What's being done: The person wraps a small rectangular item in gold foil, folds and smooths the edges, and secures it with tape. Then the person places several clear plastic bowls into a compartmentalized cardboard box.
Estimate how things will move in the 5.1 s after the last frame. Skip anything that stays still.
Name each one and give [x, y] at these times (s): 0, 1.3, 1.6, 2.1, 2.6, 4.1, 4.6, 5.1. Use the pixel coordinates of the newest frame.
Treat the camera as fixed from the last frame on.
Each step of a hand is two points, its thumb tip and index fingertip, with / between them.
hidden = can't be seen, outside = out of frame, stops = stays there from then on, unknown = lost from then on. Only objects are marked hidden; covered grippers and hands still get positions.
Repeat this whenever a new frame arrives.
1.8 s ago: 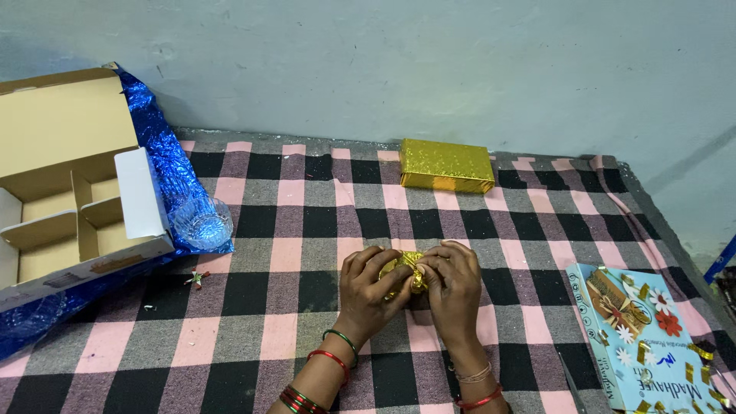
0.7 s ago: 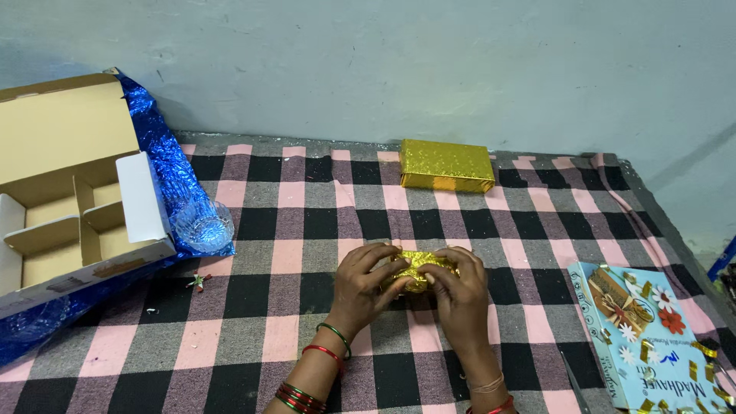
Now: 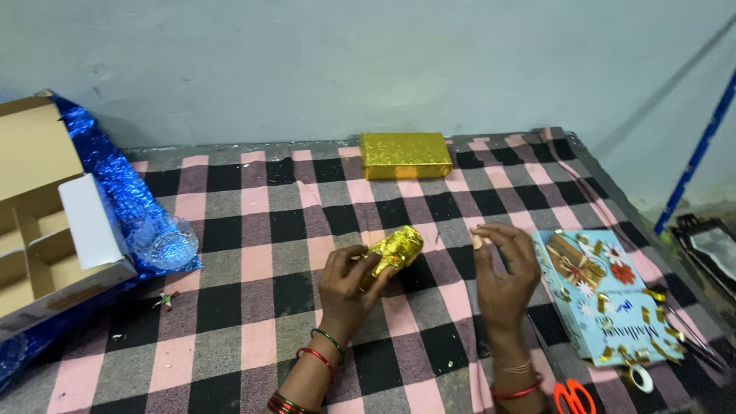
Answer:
right hand: [476, 241]/[477, 232] [673, 374]/[665, 358] [672, 368]/[664, 353] [658, 310]/[656, 306] [649, 308]/[653, 314] [399, 253]/[399, 245] [396, 257]/[399, 249] [394, 258]/[398, 249]

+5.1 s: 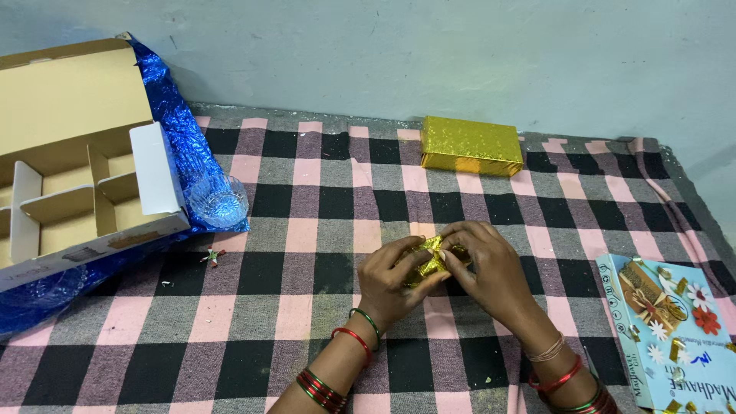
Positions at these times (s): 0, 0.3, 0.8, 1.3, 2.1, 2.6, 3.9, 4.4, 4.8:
small gold foil-wrapped square box: [432, 256] [429, 259] [430, 260] [440, 256] [449, 253] stops
left hand: [446, 276]/[427, 255] [444, 275]/[426, 258] [445, 277]/[428, 261] [442, 275]/[429, 255] [436, 269]/[434, 247] [435, 271]/[433, 242] [440, 279]/[427, 242] [429, 268]/[422, 240] [437, 272]/[431, 242]
right hand: [442, 256]/[447, 247] [442, 256]/[447, 247] [440, 260]/[449, 252] [434, 247]/[436, 234] [551, 261]/[546, 238] outside [660, 372]/[663, 364] [675, 374]/[674, 371] [544, 303]/[544, 294]

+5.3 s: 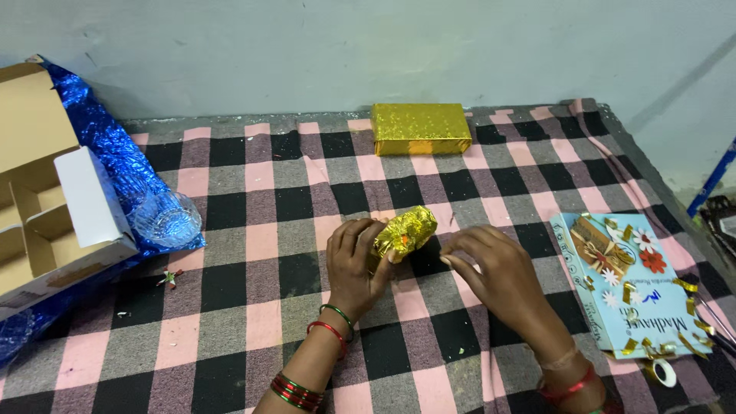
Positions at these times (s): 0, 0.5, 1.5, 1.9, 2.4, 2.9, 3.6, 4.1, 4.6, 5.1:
left hand: [391, 252]/[381, 225] [406, 276]/[407, 258] [404, 273]/[402, 253] [402, 272]/[401, 252] stops
right hand: [445, 261]/[450, 251] [635, 297]/[641, 290] [600, 219]/[595, 212] [589, 216]/[588, 210] [593, 221]/[590, 209] [591, 207]/[588, 203] [630, 220]/[627, 212] [622, 220]/[623, 217] stops

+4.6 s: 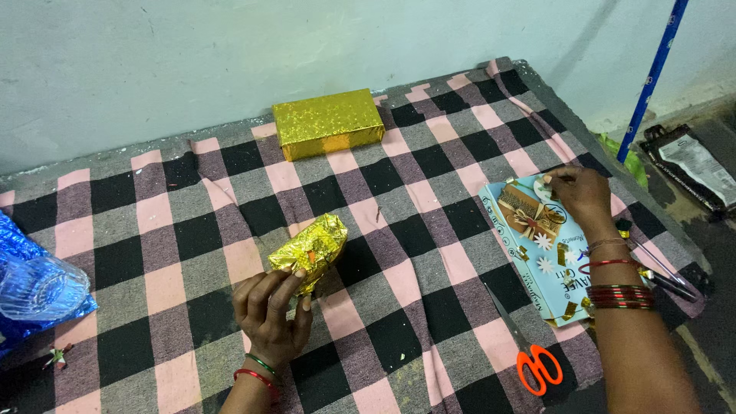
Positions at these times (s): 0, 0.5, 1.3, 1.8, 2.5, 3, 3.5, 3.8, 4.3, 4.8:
small gold foil-wrapped square box: [311, 252] [309, 251] [310, 251] [305, 255] [293, 264] [290, 267] [289, 267] [290, 266] [291, 265] [296, 264]
left hand: [307, 293]/[300, 272] [306, 292]/[299, 273] [307, 291]/[299, 272] [286, 283]/[275, 260] [305, 288]/[281, 248] [307, 287]/[292, 255] [306, 285]/[291, 259] [303, 285]/[291, 257] [304, 285]/[293, 256] [297, 288]/[287, 258]
right hand: [546, 179]/[548, 179] [545, 179]/[545, 174] [548, 170]/[546, 170] [465, 183]/[461, 171] [308, 259]/[308, 248] [301, 269]/[303, 257] [305, 270]/[305, 259] [308, 274]/[306, 263] [307, 279]/[302, 269] [339, 289]/[322, 271]

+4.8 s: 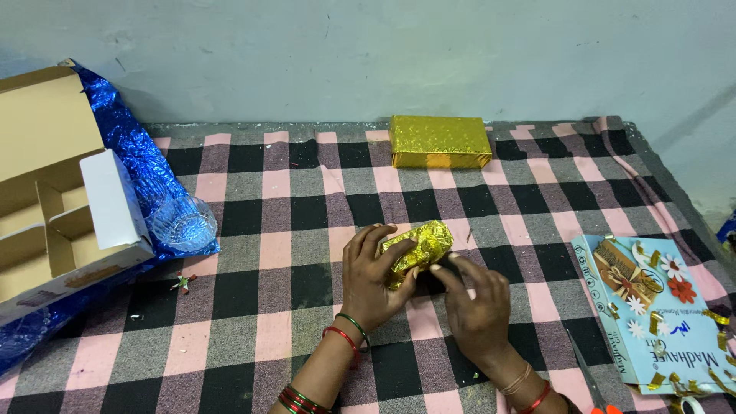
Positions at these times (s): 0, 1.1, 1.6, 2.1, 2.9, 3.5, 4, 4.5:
small gold foil-wrapped square box: [416, 252] [414, 253] [415, 259] [401, 242] [387, 248] [382, 248] stops
left hand: [411, 274]/[410, 244] [413, 282]/[386, 217] [416, 302]/[393, 235] [389, 264]/[382, 246] [375, 237]/[368, 250] [374, 234]/[359, 243] stops
right hand: [445, 285]/[439, 264] [460, 245]/[446, 227] [469, 242]/[447, 232] [465, 228]/[440, 226] [419, 232]/[408, 218] [396, 233]/[405, 215] [391, 233]/[401, 212] [415, 228]/[403, 213]

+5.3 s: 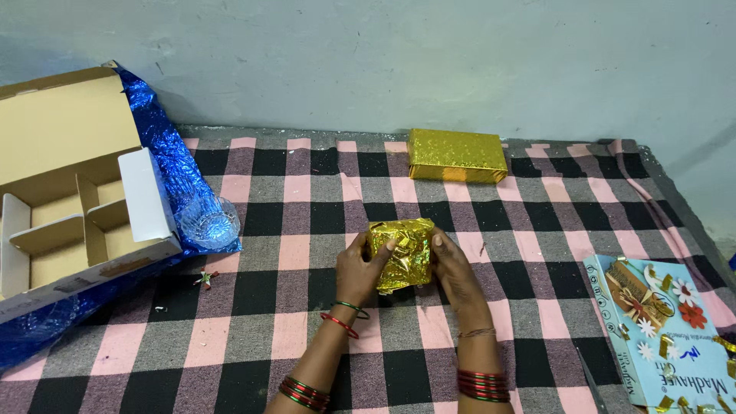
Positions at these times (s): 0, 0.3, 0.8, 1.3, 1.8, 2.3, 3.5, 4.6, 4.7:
small gold foil-wrapped square box: [401, 253] [405, 254] [423, 240] [422, 241] [419, 245] [418, 245] [414, 245] [392, 238] [391, 237]
left hand: [394, 243]/[381, 243] [382, 240]/[376, 225] [401, 266]/[383, 218] [413, 278]/[390, 213] [407, 269]/[385, 218] [397, 258]/[376, 218] [402, 255]/[361, 214] [367, 236]/[367, 228] [371, 238]/[362, 226]
right hand: [433, 242]/[427, 228] [428, 249]/[426, 234] [451, 236]/[439, 234] [448, 237]/[441, 227] [442, 243]/[439, 225] [442, 240]/[439, 226] [437, 241]/[433, 230] [413, 268]/[405, 247] [420, 264]/[415, 231]

